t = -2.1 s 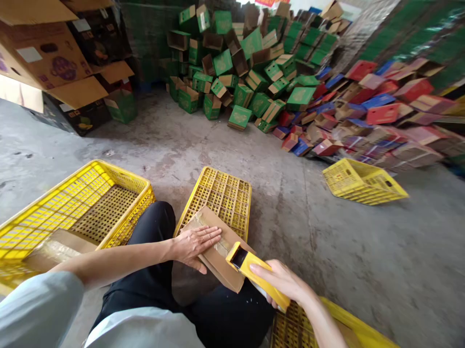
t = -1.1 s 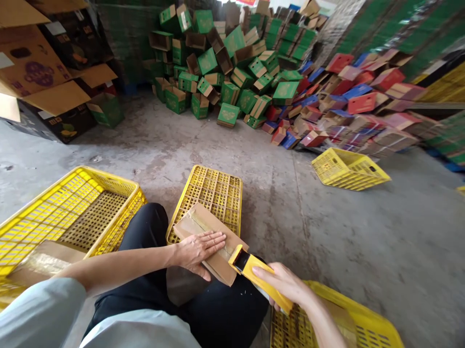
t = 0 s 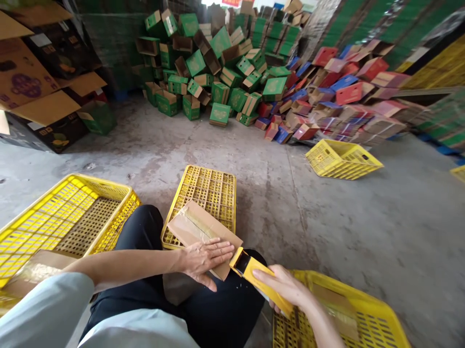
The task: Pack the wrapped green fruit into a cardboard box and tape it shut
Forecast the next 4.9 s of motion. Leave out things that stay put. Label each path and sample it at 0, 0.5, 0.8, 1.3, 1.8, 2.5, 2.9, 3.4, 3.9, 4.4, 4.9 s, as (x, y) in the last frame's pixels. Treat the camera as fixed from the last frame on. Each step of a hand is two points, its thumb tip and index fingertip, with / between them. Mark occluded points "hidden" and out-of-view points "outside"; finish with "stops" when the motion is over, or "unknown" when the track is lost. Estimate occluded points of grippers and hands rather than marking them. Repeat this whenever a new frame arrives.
small brown cardboard box: (204, 238) (205, 238) (204, 238) (204, 237) (204, 237) (208, 237) (209, 235) (203, 228) stops
yellow tape dispenser: (262, 280) (278, 298) (270, 293) (253, 278) (234, 210) (218, 205) stops
right hand: (251, 267)/(262, 283) (269, 286)/(276, 300) (257, 279)/(270, 300) (241, 261)/(251, 280) (233, 214)/(236, 212) unknown

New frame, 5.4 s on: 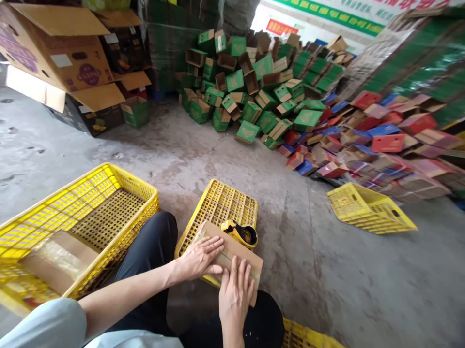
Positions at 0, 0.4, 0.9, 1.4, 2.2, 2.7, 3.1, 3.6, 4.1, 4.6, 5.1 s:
left hand: (221, 274)/(225, 246) (201, 265)/(204, 236) (199, 261)/(201, 236) (193, 252)/(199, 236) (203, 263)/(206, 236) (212, 270)/(213, 244) (215, 284)/(220, 255) (217, 284)/(223, 263) (211, 267)/(219, 251) (217, 271)/(216, 242) (224, 282)/(228, 252)
right hand: (225, 271)/(234, 257) (218, 262)/(225, 248) (209, 236)/(209, 224) (198, 239)/(204, 224) (204, 266)/(214, 247) (217, 278)/(228, 261) (221, 283)/(236, 267) (231, 282)/(232, 270) (215, 262)/(221, 245) (231, 272)/(240, 258) (234, 274)/(251, 261)

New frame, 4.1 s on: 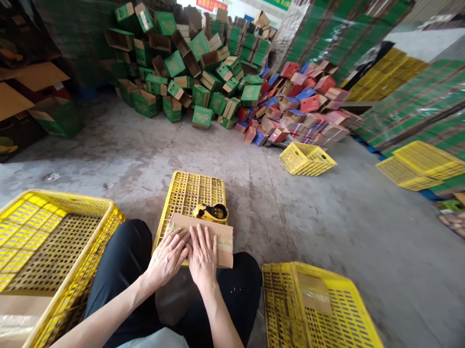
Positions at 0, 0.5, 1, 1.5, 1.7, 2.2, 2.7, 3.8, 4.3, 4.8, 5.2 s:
left hand: (188, 250)/(192, 234) (194, 251)/(188, 227) (202, 258)/(201, 231) (176, 267)/(177, 238) (177, 266)/(177, 239) (173, 259)/(174, 243) (185, 251)/(180, 228) (193, 255)/(199, 238) (185, 255)/(187, 236) (187, 245)/(181, 223) (193, 248)/(190, 227)
right hand: (191, 245)/(193, 227) (208, 247)/(214, 232) (210, 248)/(223, 231) (170, 264)/(173, 242) (179, 261)/(182, 242) (215, 265)/(223, 249) (227, 243)/(232, 235) (198, 252)/(196, 235) (217, 259)/(225, 242) unknown

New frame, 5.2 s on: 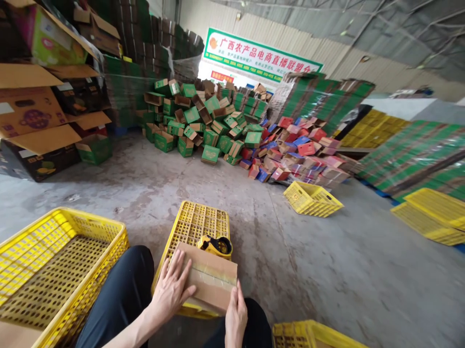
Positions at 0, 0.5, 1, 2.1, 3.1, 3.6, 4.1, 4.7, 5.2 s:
small brown cardboard box: (204, 279) (203, 280) (202, 279) (203, 279) (205, 279) (208, 288) (203, 271) (199, 269) (201, 267)
left hand: (193, 284)/(192, 259) (191, 304)/(199, 271) (182, 300)/(190, 269) (191, 303)/(192, 258) (190, 275)/(183, 252) unknown
right hand: (236, 287)/(236, 282) (192, 293)/(198, 271) (209, 294)/(213, 279) (214, 281)/(224, 265) (232, 287)/(240, 280) (235, 288)/(242, 277) (186, 283)/(194, 256) (211, 287)/(212, 266) (191, 291)/(202, 262)

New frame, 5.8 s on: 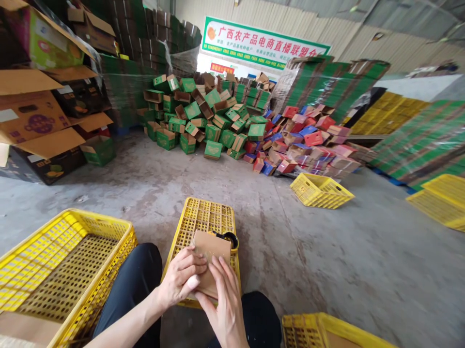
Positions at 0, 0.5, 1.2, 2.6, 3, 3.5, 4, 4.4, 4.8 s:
left hand: (199, 280)/(210, 269) (202, 298)/(213, 257) (213, 309)/(214, 254) (208, 316)/(212, 250) (205, 318)/(212, 250) (210, 306)/(206, 242) (201, 292)/(191, 243) (202, 297)/(192, 243) (175, 272)/(187, 247)
right hand: (201, 288)/(209, 263) (202, 290)/(209, 261) (218, 255)/(218, 234) (214, 281)/(229, 259) (220, 268)/(230, 247) (206, 290)/(213, 260) (185, 273)/(198, 246) (211, 274)/(216, 250) (218, 293)/(222, 271)

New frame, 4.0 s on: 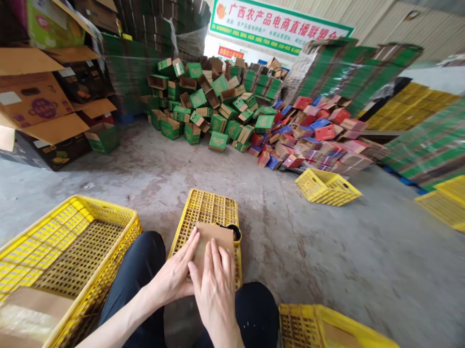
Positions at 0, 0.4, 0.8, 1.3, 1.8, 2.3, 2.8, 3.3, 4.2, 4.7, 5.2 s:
small brown cardboard box: (212, 254) (212, 256) (210, 257) (216, 267) (209, 266) (208, 263) (209, 268) stops
left hand: (206, 283)/(198, 236) (207, 288)/(198, 236) (181, 262)/(193, 239) (184, 248)/(191, 246) (186, 268)/(189, 246) (195, 278)/(193, 248) (206, 289)/(209, 256) (203, 282)/(201, 247) (199, 298)/(208, 264) (192, 282)/(190, 249) (181, 272)/(181, 244)
right hand: (191, 264)/(204, 238) (217, 267)/(222, 243) (222, 284)/(227, 263) (195, 274)/(201, 249) (184, 272)/(186, 251) (220, 277)/(231, 261) (211, 277)/(216, 258) (192, 273)/(199, 253) (195, 287)/(210, 266) (219, 280)/(239, 264) (175, 266)/(181, 244)

